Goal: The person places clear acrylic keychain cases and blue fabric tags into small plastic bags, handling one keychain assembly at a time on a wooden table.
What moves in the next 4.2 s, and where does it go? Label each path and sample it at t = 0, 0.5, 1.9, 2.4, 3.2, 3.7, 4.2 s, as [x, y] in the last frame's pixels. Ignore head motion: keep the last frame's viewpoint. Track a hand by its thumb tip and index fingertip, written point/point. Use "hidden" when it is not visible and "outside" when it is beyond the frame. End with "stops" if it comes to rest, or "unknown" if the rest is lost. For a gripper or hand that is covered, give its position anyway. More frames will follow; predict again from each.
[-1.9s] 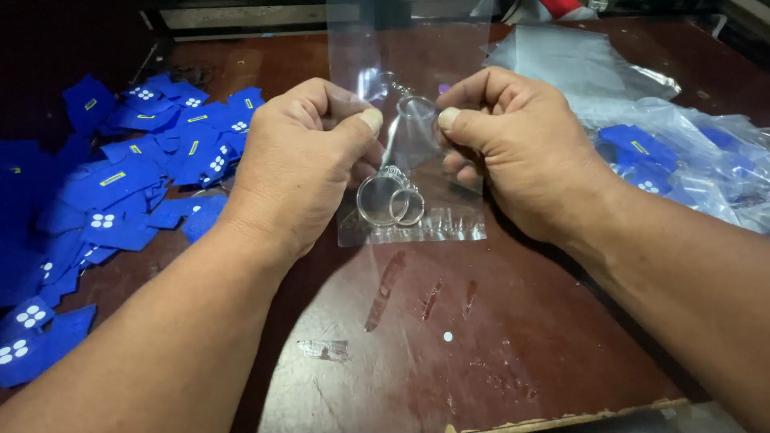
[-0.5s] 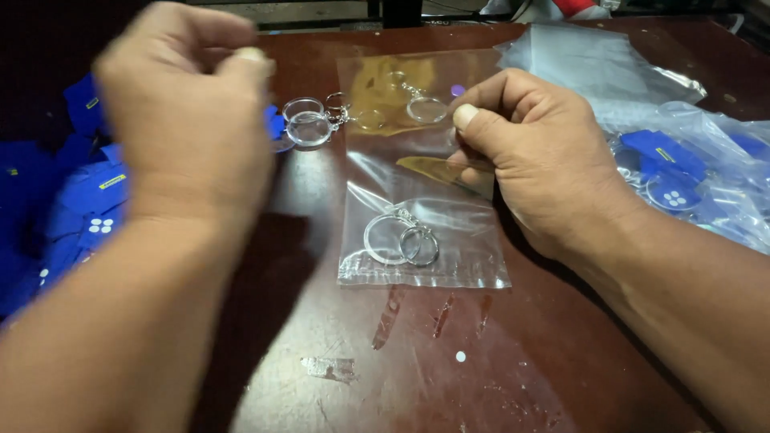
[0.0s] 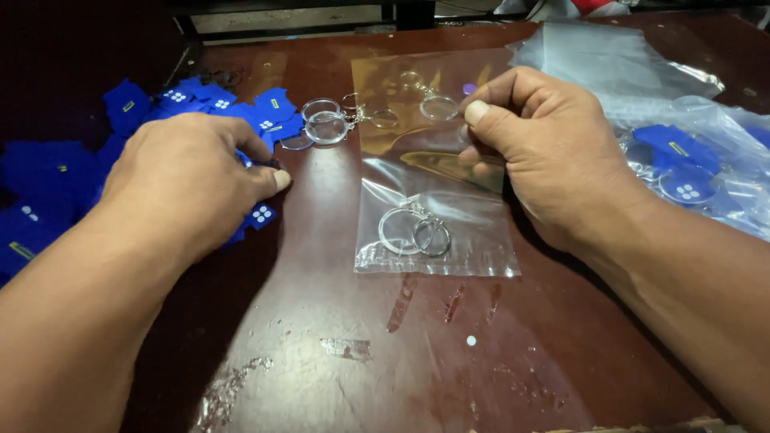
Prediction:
clear acrylic disc: hidden [270, 166] hidden hidden [308, 155] stops
left hand: [284, 178]/[271, 170] [289, 185]/[255, 174] [256, 166]/[224, 154] [182, 160]/[213, 152] [252, 146]/[276, 124] [286, 176]/[292, 138] [368, 143]/[375, 131]
right hand: [466, 111]/[477, 120] [462, 115]/[474, 120] [468, 119]/[471, 112] [468, 118]/[469, 110] [465, 117]/[467, 113] [471, 115]/[465, 105] [474, 126]/[467, 111]

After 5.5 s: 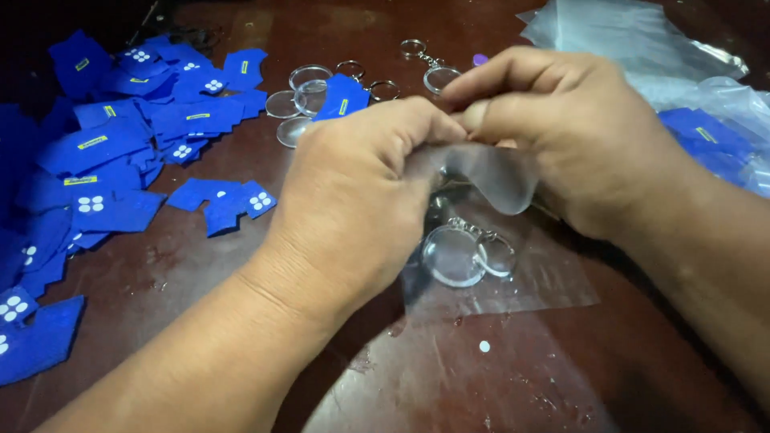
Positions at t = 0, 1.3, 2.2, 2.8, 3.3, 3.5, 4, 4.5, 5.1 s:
clear plastic bag with keychain inside: [487, 223] [435, 161] [469, 173] [467, 174] [474, 156] stops
clear acrylic disc: hidden [538, 68] [502, 99] [495, 103] [533, 76] [523, 84] [521, 83] [517, 83] [516, 93]
bunch of blue fabric tags: [96, 162] [96, 162] [96, 162] [191, 118] [110, 159] [117, 159] hidden hidden [221, 102]
left hand: [441, 153]/[464, 154] [362, 107]/[376, 93] [339, 114]/[357, 65] [179, 94]/[177, 82] [92, 143]/[84, 95] [119, 163]/[110, 128] unknown
right hand: [458, 124]/[447, 102] [542, 51]/[554, 57] [504, 80]/[519, 83] [496, 84]/[511, 88] [543, 67]/[558, 72] [531, 70]/[549, 73] [527, 70]/[550, 73] [525, 67]/[549, 74] [521, 73]/[542, 81]

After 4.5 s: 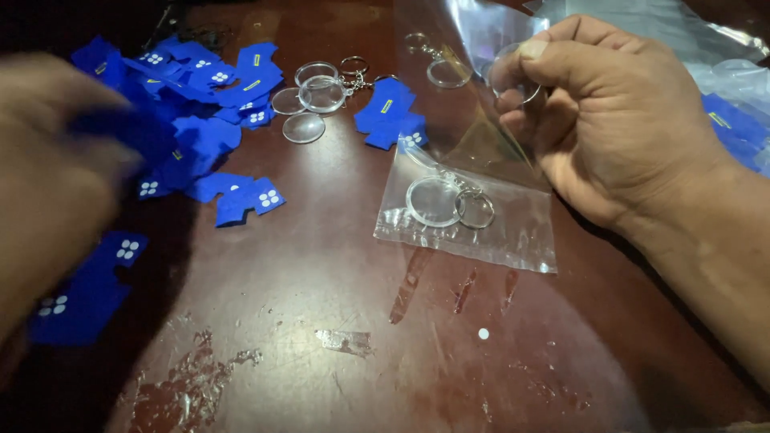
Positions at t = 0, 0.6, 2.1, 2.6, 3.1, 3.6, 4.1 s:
clear plastic bag with keychain inside: [467, 147] [469, 150] [526, 108] [543, 113] [496, 76] [395, 103] [384, 132]
clear acrylic disc: [515, 76] [513, 86] outside [609, 40] outside [518, 62] [504, 116]
bunch of blue fabric tags: hidden [226, 103] [111, 176] stops
right hand: [523, 59]/[545, 65] [519, 65]/[539, 72] outside [618, 20]/[628, 21] outside [503, 83]/[502, 98] [513, 73]/[503, 87]

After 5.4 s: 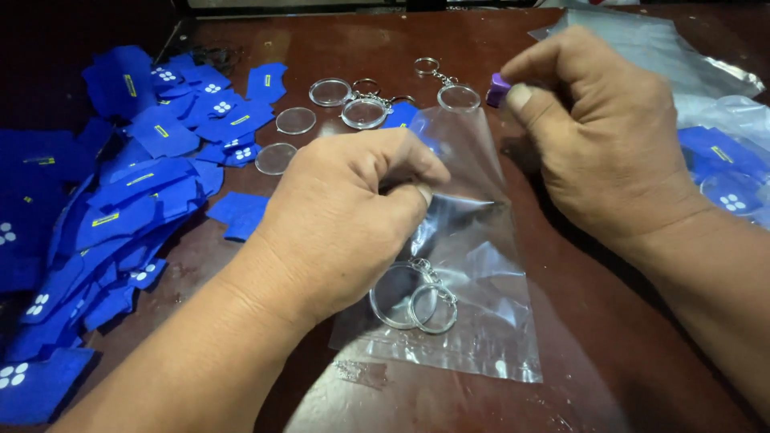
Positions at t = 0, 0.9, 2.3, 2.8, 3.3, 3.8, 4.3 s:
clear plastic bag with keychain inside: [448, 247] [421, 177] [455, 223] stops
clear acrylic disc: [277, 159] [277, 159] [277, 159] [277, 159] [277, 159] [302, 146] [307, 143]
clear round keychain case: [365, 113] hidden [376, 121] [368, 129] stops
bunch of blue fabric tags: [126, 198] [126, 198] [126, 198] [211, 110] [208, 113] [85, 195] [85, 195]
left hand: [411, 196]/[446, 193] [385, 154]/[401, 126] [359, 139]/[384, 133] [195, 127]/[186, 125] [210, 94]/[185, 74] [257, 166]/[310, 146] [216, 142]/[192, 91]
right hand: [517, 94]/[508, 88] [510, 119]/[476, 127] [510, 127]/[527, 138] stops

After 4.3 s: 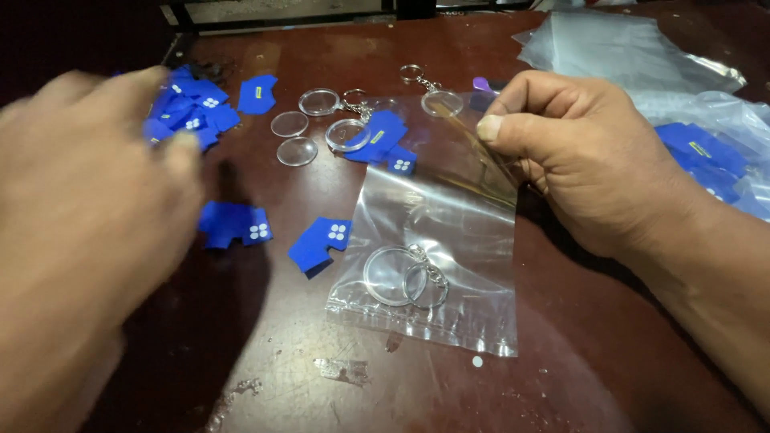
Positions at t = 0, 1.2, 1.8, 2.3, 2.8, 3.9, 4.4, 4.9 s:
clear plastic bag with keychain inside: [433, 224] [434, 221] [434, 215] [461, 208] [464, 204] [453, 200] [459, 203] [455, 210]
bunch of blue fabric tags: [180, 120] [201, 168] [150, 196] stops
left hand: [204, 151]/[182, 104] [194, 135]/[139, 117] [422, 105]/[352, 52] [417, 136]/[392, 80] [409, 128]/[411, 132] [411, 113]/[405, 145] [409, 124]/[407, 142] [410, 124]/[409, 138]
right hand: [480, 128]/[499, 141] [482, 130]/[501, 142] [479, 122]/[497, 131] [495, 116]/[505, 118] [504, 100]/[501, 110] [497, 85]/[503, 110] [496, 96]/[502, 121] [512, 86]/[519, 98]

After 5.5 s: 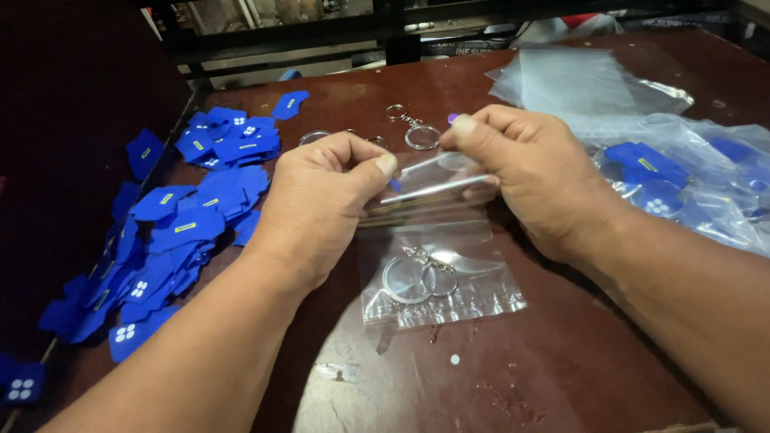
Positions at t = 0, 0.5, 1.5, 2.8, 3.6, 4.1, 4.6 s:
clear acrylic disc: [455, 156] [459, 137] [467, 99] [443, 133] [441, 132] [422, 152] [425, 153]
left hand: [390, 163]/[389, 174] [391, 167]/[383, 175] [390, 180]/[395, 187] [380, 172]/[381, 175] [390, 169]/[383, 167] [386, 173]/[384, 173] [384, 173]/[384, 174]
right hand: [452, 126]/[449, 151] [443, 150]/[453, 161] [467, 91]/[470, 96] [446, 115]/[445, 130] [440, 111]/[450, 129] [422, 130]/[438, 147] [420, 134]/[431, 147]

